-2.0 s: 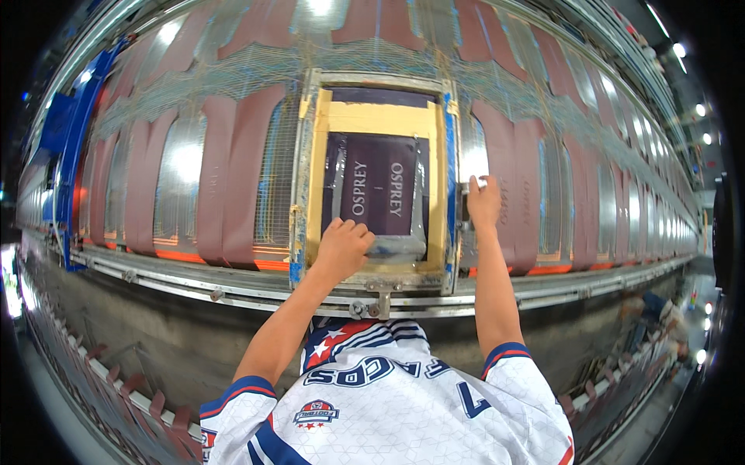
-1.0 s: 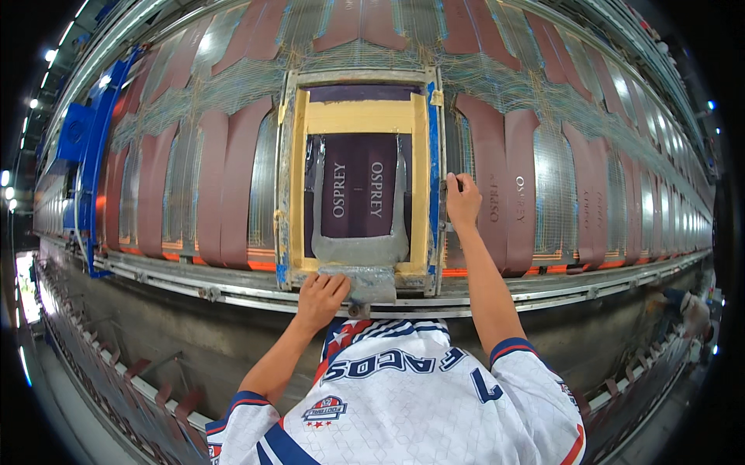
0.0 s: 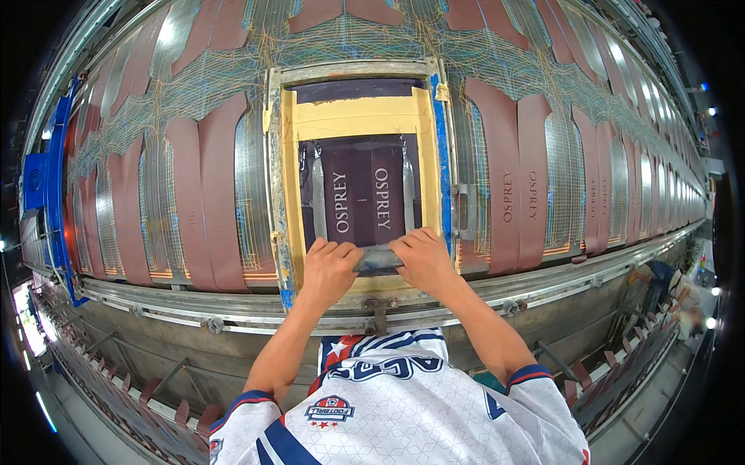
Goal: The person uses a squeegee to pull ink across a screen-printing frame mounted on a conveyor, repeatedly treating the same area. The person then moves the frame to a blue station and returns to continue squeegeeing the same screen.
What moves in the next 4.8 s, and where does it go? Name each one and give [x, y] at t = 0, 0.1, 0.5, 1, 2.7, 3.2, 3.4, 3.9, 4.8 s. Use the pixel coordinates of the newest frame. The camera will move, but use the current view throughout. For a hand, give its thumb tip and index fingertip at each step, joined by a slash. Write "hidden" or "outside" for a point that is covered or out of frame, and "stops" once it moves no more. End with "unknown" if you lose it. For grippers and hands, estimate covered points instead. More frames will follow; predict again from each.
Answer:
screen-printing frame with yellow tape: [362, 183] [362, 183] [362, 183] [364, 185] [231, 196] [231, 196] [231, 196] [216, 202] [150, 209]
ink-covered gray squeegee: [372, 259] [373, 244] [371, 161] [379, 260] [224, 268] [218, 200] [223, 267] [210, 271] [136, 259]
left hand: [352, 265]/[358, 248] [351, 246]/[354, 232] [351, 175]/[352, 160] [349, 272]/[358, 258] [208, 263]/[209, 255] [206, 209]/[204, 202] [211, 274]/[211, 262] [196, 281]/[194, 267] [130, 269]/[130, 262]
right hand: [395, 259]/[395, 245] [396, 246]/[397, 231] [393, 174]/[397, 161] [466, 171]/[472, 176] [243, 266]/[234, 251] [235, 209]/[233, 197] [237, 274]/[233, 255] [275, 174]/[290, 178] [170, 205]/[179, 203]

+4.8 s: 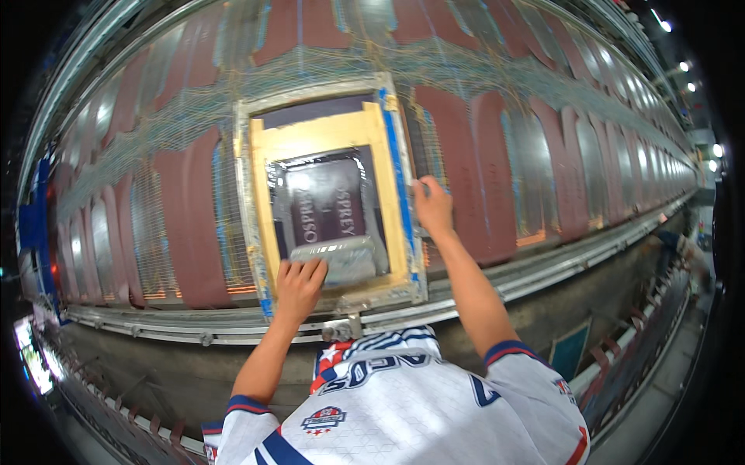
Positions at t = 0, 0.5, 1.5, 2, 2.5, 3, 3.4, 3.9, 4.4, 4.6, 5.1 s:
screen-printing frame with yellow tape: [329, 198] [328, 197] [328, 197] [293, 200] [207, 219] [198, 222] [198, 222] [198, 222] [202, 222] [205, 226] [198, 223]
ink-covered gray squeegee: [333, 259] [321, 160] [346, 266] [300, 272] [203, 306] [178, 205] [197, 244] [191, 193] [206, 280] [210, 280] [197, 288]
left hand: [316, 276]/[322, 265] [310, 173]/[306, 161] [324, 276]/[327, 269] [278, 285]/[281, 268] [196, 321]/[194, 307] [178, 216]/[175, 207] [188, 253]/[186, 244] [182, 203]/[180, 198] [201, 288]/[196, 272] [202, 290]/[201, 276] [194, 305]/[192, 290]
right hand: [415, 182]/[419, 183] [340, 171]/[343, 156] [372, 240]/[374, 222] [386, 173]/[392, 175] [254, 201]/[263, 203] [182, 201]/[194, 190] [213, 245]/[206, 237] [206, 199]/[205, 189] [263, 199]/[282, 196] [266, 193]/[278, 198] [258, 204]/[266, 206]

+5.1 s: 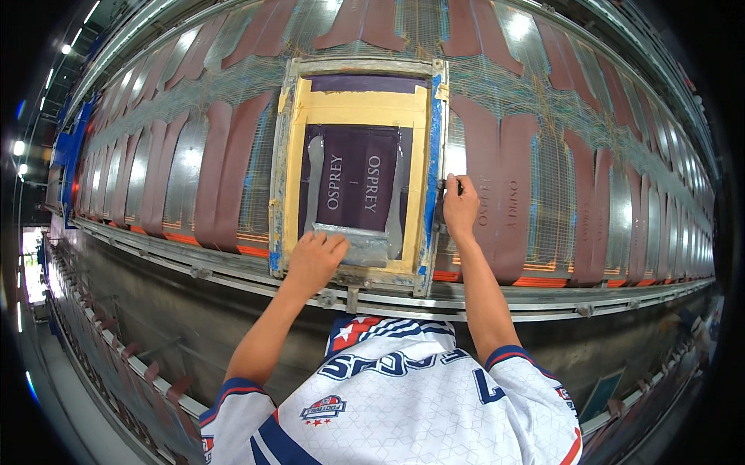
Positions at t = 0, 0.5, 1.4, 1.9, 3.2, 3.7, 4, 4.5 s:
screen-printing frame with yellow tape: [359, 177] [374, 172] [475, 197] [475, 197] [475, 197] [478, 195] [414, 177] [355, 178]
ink-covered gray squeegee: [352, 245] [366, 255] [488, 245] [471, 255] [477, 258] [473, 258] [412, 243] [342, 273]
left hand: [336, 264]/[347, 246] [353, 262]/[357, 252] [471, 250]/[470, 242] [336, 238]/[334, 232] [458, 263]/[468, 238] [446, 265]/[452, 254] [384, 255]/[392, 240] [328, 280]/[334, 269]
right hand: [454, 177]/[454, 182] [475, 179]/[473, 186] [554, 203]/[560, 202] [491, 267]/[489, 249] [494, 259]/[493, 240] [561, 197]/[556, 207] [506, 179]/[501, 187] [445, 178]/[445, 186]

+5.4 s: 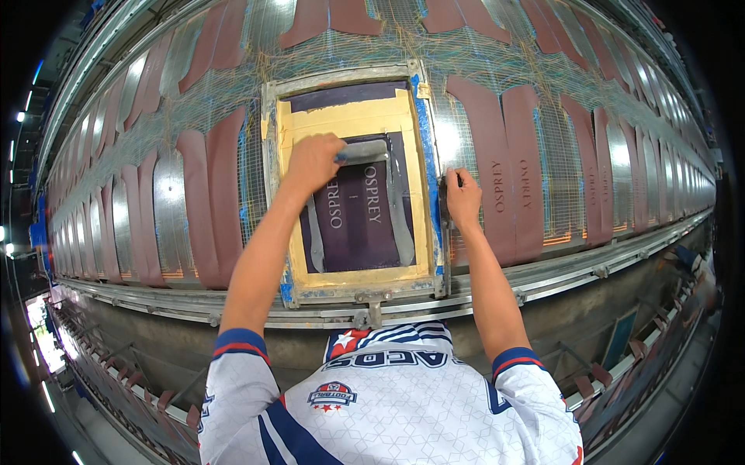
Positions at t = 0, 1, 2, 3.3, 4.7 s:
screen-printing frame with yellow tape: [353, 183] [353, 183] [353, 183] [243, 205] [241, 206]
ink-covered gray squeegee: [352, 152] [355, 224] [358, 156] [251, 295] [237, 173]
left hand: [340, 164]/[343, 148] [352, 238]/[343, 222] [345, 165]/[344, 156] [243, 308]/[246, 294] [230, 183]/[229, 173]
right hand: [450, 170]/[451, 176] [448, 171]/[448, 175] [451, 169]/[454, 178] [317, 188]/[323, 188] [322, 187]/[330, 190]

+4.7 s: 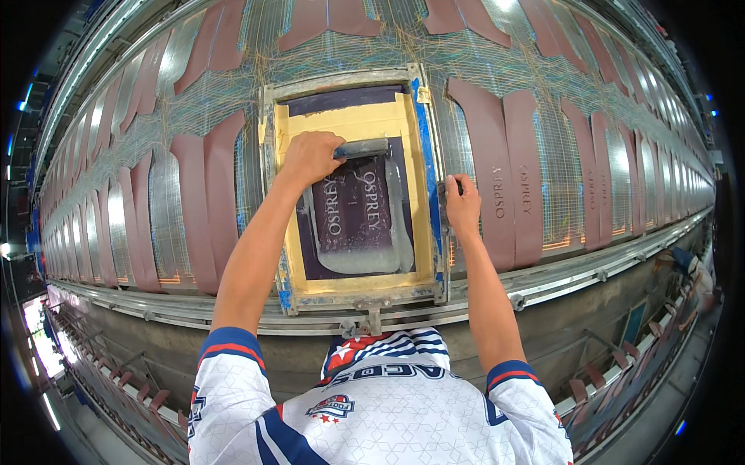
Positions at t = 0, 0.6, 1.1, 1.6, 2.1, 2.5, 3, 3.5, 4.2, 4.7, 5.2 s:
screen-printing frame with yellow tape: [354, 188] [336, 193] [263, 200] [259, 199] [259, 199] [259, 199] [249, 212] [175, 211] stops
ink-covered gray squeegee: [353, 149] [355, 260] [266, 287] [262, 176] [270, 253] [258, 165] [264, 269] [177, 275] [171, 182] [179, 260] [181, 229]
left hand: [341, 160]/[341, 148] [331, 276]/[338, 256] [256, 302]/[262, 289] [250, 187]/[252, 174] [254, 263]/[262, 251] [249, 178]/[249, 167] [249, 279]/[251, 263] [172, 286]/[172, 272] [166, 194]/[166, 182] [171, 260]/[174, 252] [174, 238]/[175, 225]
right hand: [451, 177]/[452, 181] [444, 166]/[444, 169] [345, 184]/[349, 185] [349, 186]/[355, 187] [352, 184]/[359, 186] [349, 183]/[355, 184] [346, 174]/[351, 177] [221, 197]/[229, 197] [230, 201]/[239, 205] stops

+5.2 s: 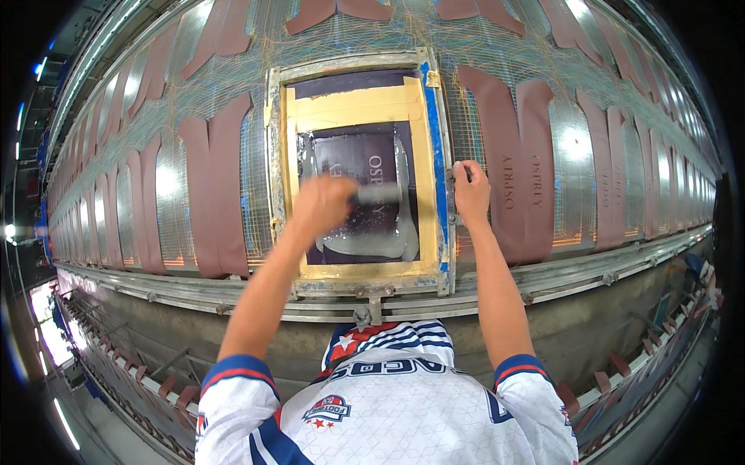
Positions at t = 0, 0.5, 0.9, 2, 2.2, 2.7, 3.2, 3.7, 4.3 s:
screen-printing frame with yellow tape: [360, 174] [320, 176] [232, 187] [231, 189] [231, 189] [230, 197] [229, 196] [236, 191] [236, 191]
ink-covered gray squeegee: [365, 193] [332, 246] [237, 277] [240, 249] [232, 169] [241, 255] [232, 253] [234, 218] [237, 217]
left hand: [348, 205]/[352, 187] [313, 258]/[317, 238] [231, 284]/[234, 273] [227, 251]/[232, 241] [224, 182]/[223, 172] [231, 263]/[234, 252] [225, 265]/[225, 250] [223, 230]/[227, 224] [223, 224]/[228, 211]
right hand: [457, 164]/[458, 170] [425, 153]/[428, 155] [302, 171]/[310, 174] [311, 174]/[318, 178] [310, 173]/[318, 176] [314, 172]/[322, 174] [303, 178]/[309, 177] [311, 181]/[318, 182] [310, 182]/[316, 186]

